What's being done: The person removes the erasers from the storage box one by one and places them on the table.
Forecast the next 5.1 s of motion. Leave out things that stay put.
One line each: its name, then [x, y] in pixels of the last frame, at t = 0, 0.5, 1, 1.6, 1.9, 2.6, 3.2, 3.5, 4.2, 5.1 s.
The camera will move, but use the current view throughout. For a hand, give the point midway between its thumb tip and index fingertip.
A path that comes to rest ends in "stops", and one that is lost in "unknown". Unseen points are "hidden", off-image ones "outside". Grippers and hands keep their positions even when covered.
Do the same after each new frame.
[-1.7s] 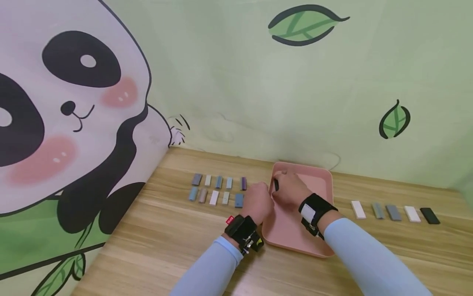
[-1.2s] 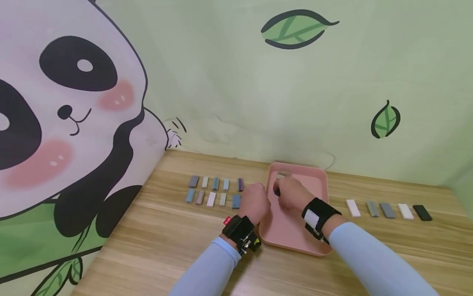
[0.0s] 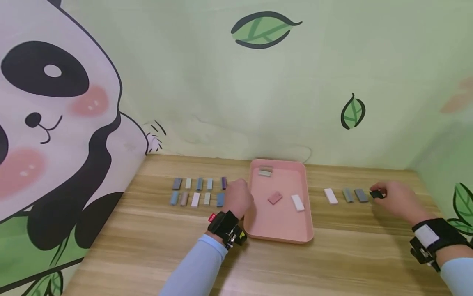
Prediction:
black eraser: [377, 194] [399, 211] [395, 212] [399, 216] stops
pink eraser: [275, 197] [275, 197] [275, 197] [275, 197] [275, 197] [270, 196] [276, 194] [292, 186] [372, 192] [378, 206]
right hand: [358, 192] [381, 207] [378, 203] [278, 181] [263, 188] [265, 196] [266, 196] [282, 187] [356, 195] [369, 210]

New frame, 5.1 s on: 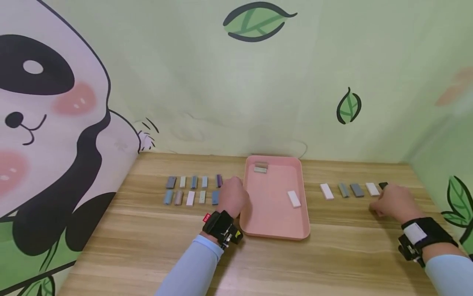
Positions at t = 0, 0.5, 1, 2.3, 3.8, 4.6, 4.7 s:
white eraser: [294, 199] [294, 199] [294, 199] hidden [361, 210] stops
right hand: [365, 205] [346, 186] [285, 179] [276, 196] [347, 203] [305, 180] [287, 176]

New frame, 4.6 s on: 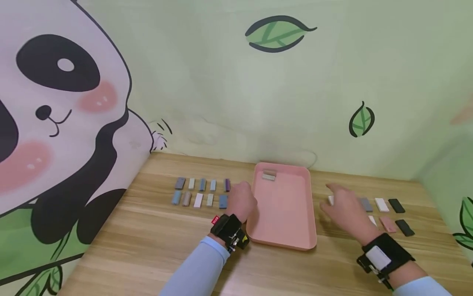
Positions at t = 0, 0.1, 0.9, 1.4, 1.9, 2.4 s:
right hand: [315, 189] [296, 183] [253, 176] [255, 182] [255, 180] [259, 178]

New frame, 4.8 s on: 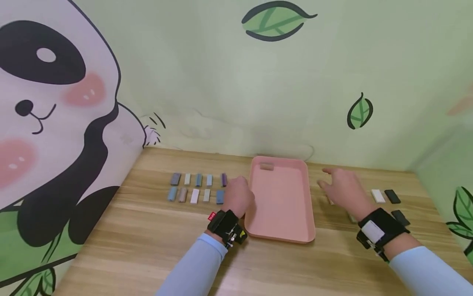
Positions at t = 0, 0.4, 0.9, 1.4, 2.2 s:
gray-brown eraser: [266, 166] [266, 166] [263, 165] [265, 168] [292, 174]
right hand: [311, 174] [258, 171] [257, 167] [258, 167] [283, 175]

